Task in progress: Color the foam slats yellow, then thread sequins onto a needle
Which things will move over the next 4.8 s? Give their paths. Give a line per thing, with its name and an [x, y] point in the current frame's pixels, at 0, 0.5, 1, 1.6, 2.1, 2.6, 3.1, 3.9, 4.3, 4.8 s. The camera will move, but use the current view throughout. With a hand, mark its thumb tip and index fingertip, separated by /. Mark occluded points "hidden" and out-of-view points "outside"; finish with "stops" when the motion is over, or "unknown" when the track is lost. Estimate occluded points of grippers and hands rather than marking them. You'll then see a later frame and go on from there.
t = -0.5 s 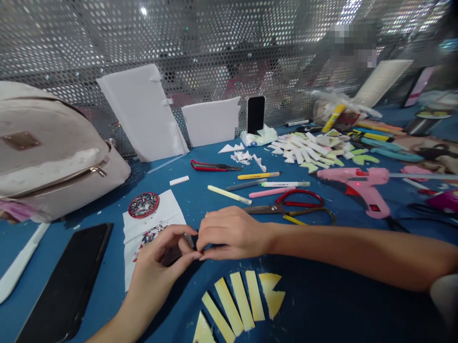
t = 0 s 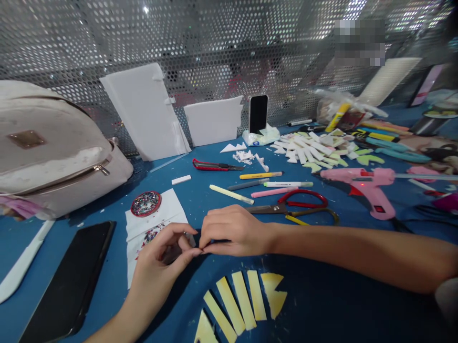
thin sewing needle: [199, 248] [197, 245] [202, 229] [196, 239] [201, 233] [200, 233] [200, 234] [202, 219] [200, 233] [201, 238]
left hand: [198, 244]/[196, 237] [191, 238]/[193, 234] [192, 251]/[198, 243] [191, 245]/[195, 245] [180, 235]/[186, 232] [184, 239]/[186, 245] [186, 241]/[187, 247] [182, 233]/[182, 240] [188, 244]/[184, 241] [181, 243]/[173, 234]
right hand: [202, 253]/[203, 251] [201, 252]/[202, 248] [203, 227]/[205, 229] [202, 245]/[198, 238] [202, 234]/[204, 235] [202, 233]/[204, 234] [201, 235]/[203, 236] [203, 218]/[206, 221] [204, 232]/[207, 235] [206, 238]/[209, 241]

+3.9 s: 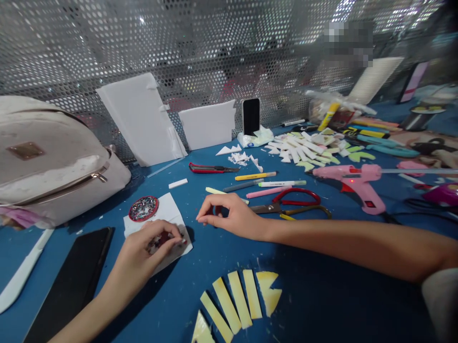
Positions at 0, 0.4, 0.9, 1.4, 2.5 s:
thin sewing needle: [197, 221] [195, 235] [196, 239] stops
left hand: [178, 236]/[178, 243] [184, 247]/[180, 244] [176, 245]/[169, 237] [177, 250]/[170, 239] [175, 249]/[170, 238]
right hand: [198, 220]/[201, 223] [199, 234]/[202, 236] [200, 239]/[204, 243] stops

